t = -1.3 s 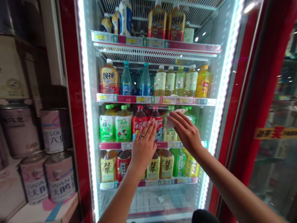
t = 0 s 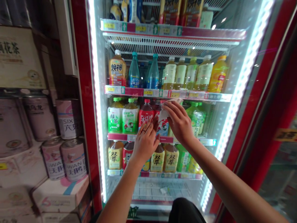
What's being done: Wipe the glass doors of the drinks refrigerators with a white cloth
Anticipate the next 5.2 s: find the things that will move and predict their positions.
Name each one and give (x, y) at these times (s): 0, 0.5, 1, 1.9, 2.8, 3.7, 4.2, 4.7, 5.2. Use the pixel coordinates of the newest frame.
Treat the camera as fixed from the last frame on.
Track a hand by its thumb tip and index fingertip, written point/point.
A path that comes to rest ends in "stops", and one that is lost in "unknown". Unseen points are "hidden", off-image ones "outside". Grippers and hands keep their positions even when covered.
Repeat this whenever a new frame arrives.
white cloth: (168, 108) (167, 108) (165, 109) (165, 108) (158, 112) (156, 114) (151, 110) (148, 106) (145, 104)
left hand: (155, 136)/(158, 120) (151, 132)/(153, 116) (150, 132)/(152, 116) (146, 132)/(148, 115) (145, 130)/(145, 114) (154, 119)/(159, 106) (144, 113)/(153, 107) (145, 111)/(153, 101) (140, 110)/(154, 100)
right hand: (169, 115)/(160, 104) (169, 114)/(159, 104) (167, 113)/(158, 103) (167, 112)/(157, 102) (158, 118)/(146, 111) (158, 117)/(157, 110) (158, 124)/(159, 113) (156, 132)/(151, 123) (155, 136)/(152, 127)

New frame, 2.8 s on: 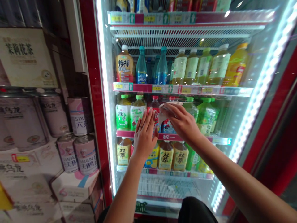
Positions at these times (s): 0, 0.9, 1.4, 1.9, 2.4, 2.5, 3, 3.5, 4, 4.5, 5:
white cloth: (169, 108) (167, 111) (161, 107) (159, 103) (155, 101) (154, 108) (152, 111) (159, 111) (158, 109) (150, 107) (148, 109)
left hand: (154, 128)/(155, 111) (165, 116)/(171, 102) (154, 110)/(163, 103) (154, 108)/(164, 97) (150, 107)/(165, 96) (150, 111)/(163, 100) (149, 116)/(160, 106) (154, 117)/(167, 110) (152, 115)/(167, 106) (146, 112)/(158, 101) (146, 114)/(157, 103)
right hand: (169, 115)/(156, 108) (169, 114)/(168, 106) (168, 121)/(170, 110) (166, 130)/(161, 121) (164, 134)/(162, 124) (163, 134)/(162, 124) stops

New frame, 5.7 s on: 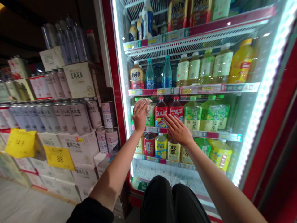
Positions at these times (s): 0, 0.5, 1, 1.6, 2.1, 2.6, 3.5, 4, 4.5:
white cloth: (144, 106) (143, 106) (145, 108) (146, 107) (140, 106) (132, 103) (123, 108) (129, 103) (132, 102)
left hand: (144, 109)/(149, 101) (142, 109)/(149, 101) (144, 112)/(151, 106) (142, 109)/(149, 104) (140, 111)/(146, 103) (133, 111)/(138, 101) (125, 114)/(127, 103) (130, 109)/(134, 96) (132, 109)/(136, 97)
right hand: (168, 129)/(164, 119) (166, 128)/(162, 118) (153, 124)/(147, 116) stops

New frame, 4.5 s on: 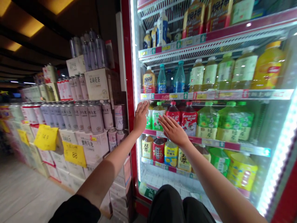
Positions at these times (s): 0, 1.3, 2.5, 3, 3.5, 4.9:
white cloth: (144, 106) (159, 110) (175, 108) (170, 107) (146, 112) (134, 113)
left hand: (143, 113)/(149, 101) (157, 110)/(162, 106) (174, 111)/(181, 107) (166, 112)/(175, 106) (147, 114)/(150, 109) (136, 117)/(139, 109)
right hand: (163, 129)/(158, 120) (164, 130)/(159, 121) (184, 134)/(179, 126) (185, 134)/(179, 126) (171, 136)/(166, 126) (152, 131)/(147, 121)

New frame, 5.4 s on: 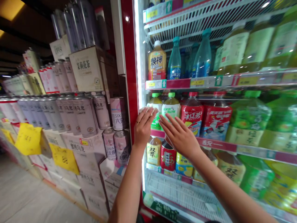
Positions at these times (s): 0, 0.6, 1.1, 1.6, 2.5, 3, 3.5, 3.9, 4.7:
white cloth: (148, 113) (144, 115) (141, 111) (139, 112) (158, 117) (154, 116) (154, 119) (158, 119) (152, 111)
left hand: (151, 119)/(157, 110) (147, 119)/(149, 110) (143, 120)/(147, 106) (141, 121)/(143, 107) (159, 125)/(168, 116) (155, 124)/(162, 114) (154, 125)/(162, 116) (157, 125)/(166, 116) (153, 121)/(158, 106)
right hand: (165, 134)/(159, 121) (165, 134)/(160, 121) (166, 134)/(160, 122) (173, 139)/(166, 126) (183, 141)/(178, 128) stops

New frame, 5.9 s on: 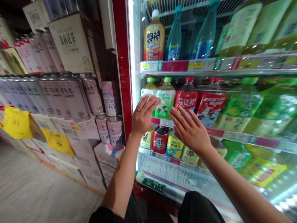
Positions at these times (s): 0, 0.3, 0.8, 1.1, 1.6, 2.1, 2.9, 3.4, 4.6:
white cloth: (150, 101) (149, 96) (148, 96) (149, 99) (152, 97) (151, 99) (164, 103) (161, 102) (176, 105)
left hand: (147, 110)/(159, 98) (149, 108)/(155, 93) (148, 109)/(155, 94) (148, 109)/(159, 98) (152, 108)/(161, 95) (149, 110)/(162, 98) (157, 112)/(170, 99) (156, 112)/(170, 100) (169, 117)/(185, 102)
right hand: (173, 126)/(170, 113) (173, 126)/(170, 113) (174, 127)/(170, 114) (174, 126)/(171, 113) (174, 127)/(170, 114) (175, 127)/(171, 114) (175, 127)/(171, 114) (175, 127)/(171, 114) (192, 135)/(191, 122)

